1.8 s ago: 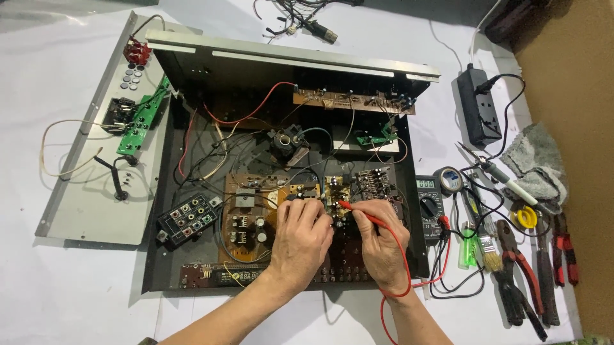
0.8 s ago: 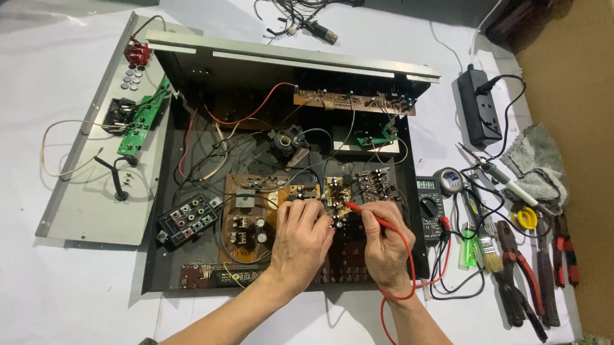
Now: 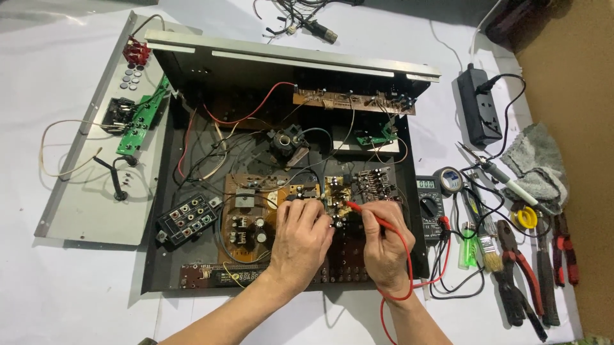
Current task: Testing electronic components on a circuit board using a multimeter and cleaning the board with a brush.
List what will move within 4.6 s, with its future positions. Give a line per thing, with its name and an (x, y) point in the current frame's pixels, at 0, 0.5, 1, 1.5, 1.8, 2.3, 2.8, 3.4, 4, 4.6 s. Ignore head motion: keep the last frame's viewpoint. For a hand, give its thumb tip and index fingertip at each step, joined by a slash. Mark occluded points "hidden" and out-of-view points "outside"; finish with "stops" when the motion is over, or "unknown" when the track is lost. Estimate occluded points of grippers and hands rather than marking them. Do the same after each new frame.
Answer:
right hand: (369, 212)/(361, 212) (367, 212)/(359, 214) (363, 211)/(356, 214) (363, 212)/(357, 212) (360, 211)/(354, 212) stops

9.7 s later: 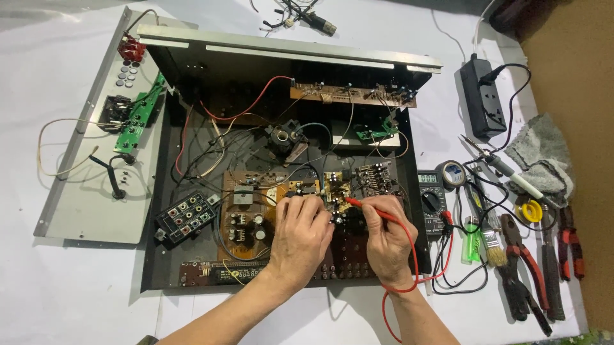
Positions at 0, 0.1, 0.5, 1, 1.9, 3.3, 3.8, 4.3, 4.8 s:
right hand: (367, 205)/(361, 206) (368, 206)/(360, 207) (359, 208)/(351, 203) (357, 207)/(352, 200) (354, 207)/(348, 200) (369, 205)/(361, 205) (370, 205)/(363, 206) (365, 204)/(357, 205) (358, 207)/(352, 202)

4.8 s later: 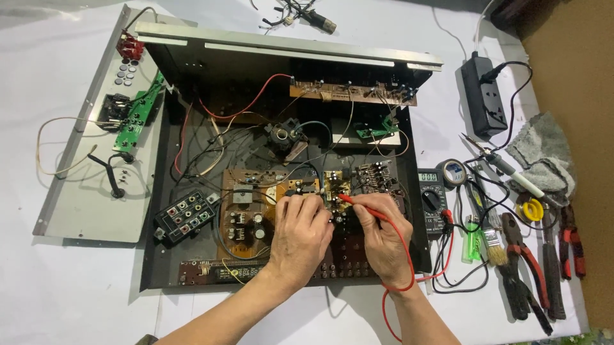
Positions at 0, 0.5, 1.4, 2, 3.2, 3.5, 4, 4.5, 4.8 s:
red multimeter probe: (359, 205) (359, 205) (366, 205) (365, 205) (359, 205) (364, 205) (365, 204) (474, 196) (469, 199)
right hand: (358, 206)/(352, 201) (358, 206)/(353, 201) (368, 205)/(362, 203) (368, 205)/(362, 204) (358, 205)/(352, 200) (365, 203)/(359, 204) (368, 201)/(362, 204) (474, 205)/(473, 195) (486, 218)/(469, 206)

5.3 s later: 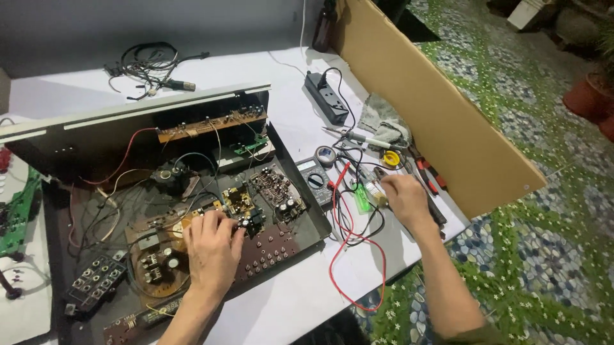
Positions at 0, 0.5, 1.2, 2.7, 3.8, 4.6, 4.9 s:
gray-handled paintbrush: (370, 182) (369, 181) (396, 205) (284, 197) (319, 193) (332, 207) (326, 215)
left hand: (244, 231)/(233, 224) (245, 229)/(233, 223) (243, 235)/(234, 224) (256, 231)/(245, 211) (268, 238)/(263, 220) (285, 214)/(282, 205) (286, 216)/(282, 202)
right hand: (385, 183)/(382, 184) (365, 188)/(373, 177) (384, 201)/(390, 195) (275, 198)/(275, 200) (308, 189)/(303, 192) (319, 200)/(318, 202) (314, 212)/(310, 217)

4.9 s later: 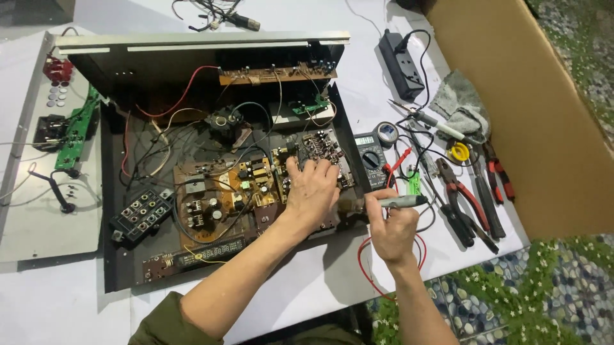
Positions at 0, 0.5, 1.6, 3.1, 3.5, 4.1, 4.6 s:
gray-handled paintbrush: (385, 203) (395, 206) (377, 209) (350, 190) (339, 186) (338, 183) (346, 184)
left hand: (334, 190)/(334, 176) (333, 190)/(331, 177) (316, 168)/(311, 146) (274, 221)/(268, 202) (291, 246)/(283, 225) (293, 250)/(284, 224) (285, 240)/(287, 227)
right hand: (371, 196)/(365, 201) (383, 197)/(380, 200) (360, 205)/(358, 204) (341, 188)/(340, 193) (324, 190)/(324, 191) (320, 184)/(319, 187) (333, 181)/(333, 185)

